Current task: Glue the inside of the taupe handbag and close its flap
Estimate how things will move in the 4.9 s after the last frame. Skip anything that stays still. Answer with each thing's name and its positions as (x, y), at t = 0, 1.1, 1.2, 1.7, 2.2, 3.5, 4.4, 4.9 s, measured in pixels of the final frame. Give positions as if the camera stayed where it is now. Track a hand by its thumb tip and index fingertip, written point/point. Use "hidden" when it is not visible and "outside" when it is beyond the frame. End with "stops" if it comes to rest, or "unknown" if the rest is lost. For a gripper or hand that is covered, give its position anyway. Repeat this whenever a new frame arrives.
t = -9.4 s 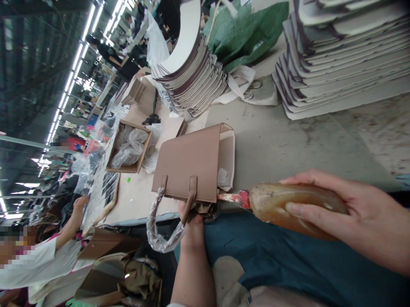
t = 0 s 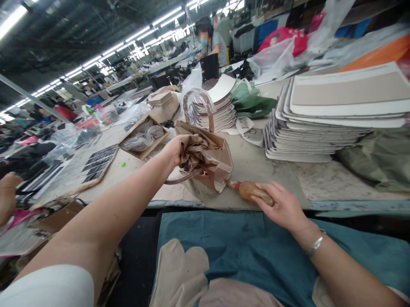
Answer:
taupe handbag: (205, 159) (211, 155) stops
amber glue bottle with red nozzle: (252, 192) (255, 189) (256, 188) (258, 185) (259, 182) (270, 169) (268, 165) (261, 178)
left hand: (198, 137)/(201, 139) (206, 133)/(208, 136) stops
right hand: (255, 198)/(255, 188) (258, 195)/(257, 186) (259, 194)/(258, 184) (261, 189)/(260, 180) (263, 189)/(260, 179) (274, 176)/(275, 163) (269, 174)/(274, 162) (264, 184)/(264, 176)

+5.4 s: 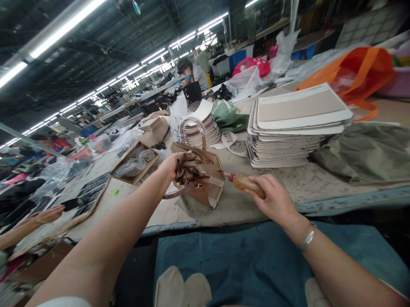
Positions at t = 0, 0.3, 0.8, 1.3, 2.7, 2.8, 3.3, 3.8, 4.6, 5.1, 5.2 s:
taupe handbag: (201, 175) (200, 174) (200, 173) (200, 175) (166, 159) (175, 159) (199, 194) (197, 199) (200, 197) (204, 200) (206, 201)
amber glue bottle with red nozzle: (246, 183) (245, 192) (248, 182) (245, 193) (286, 170) (282, 172) (271, 183) (266, 188) stops
left hand: (193, 154)/(197, 157) (192, 153)/(196, 156) (193, 152)/(198, 154) (192, 152)/(197, 153) (170, 172)/(167, 170) (169, 179)/(166, 178) (192, 217)/(195, 216) (188, 226)/(197, 208) (196, 271)/(197, 256) (193, 245)/(198, 247) (199, 253)/(200, 251)
right hand: (250, 190)/(249, 179) (248, 197)/(246, 188) (252, 189)/(253, 176) (247, 196)/(248, 187) (294, 174)/(282, 167) (288, 178)/(280, 170) (263, 192)/(270, 181) (266, 208)/(285, 183) (204, 227)/(206, 227) (211, 228)/(213, 222) (214, 227)/(214, 222)

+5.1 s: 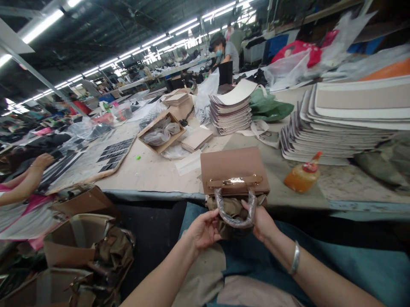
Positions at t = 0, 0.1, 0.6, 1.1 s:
left hand: (218, 213)/(221, 215) (222, 220)/(223, 219) (233, 190)/(245, 200) (241, 195)/(245, 196)
right hand: (242, 200)/(239, 197) (244, 200)/(241, 198) (242, 200)/(239, 194) (249, 198)/(254, 209)

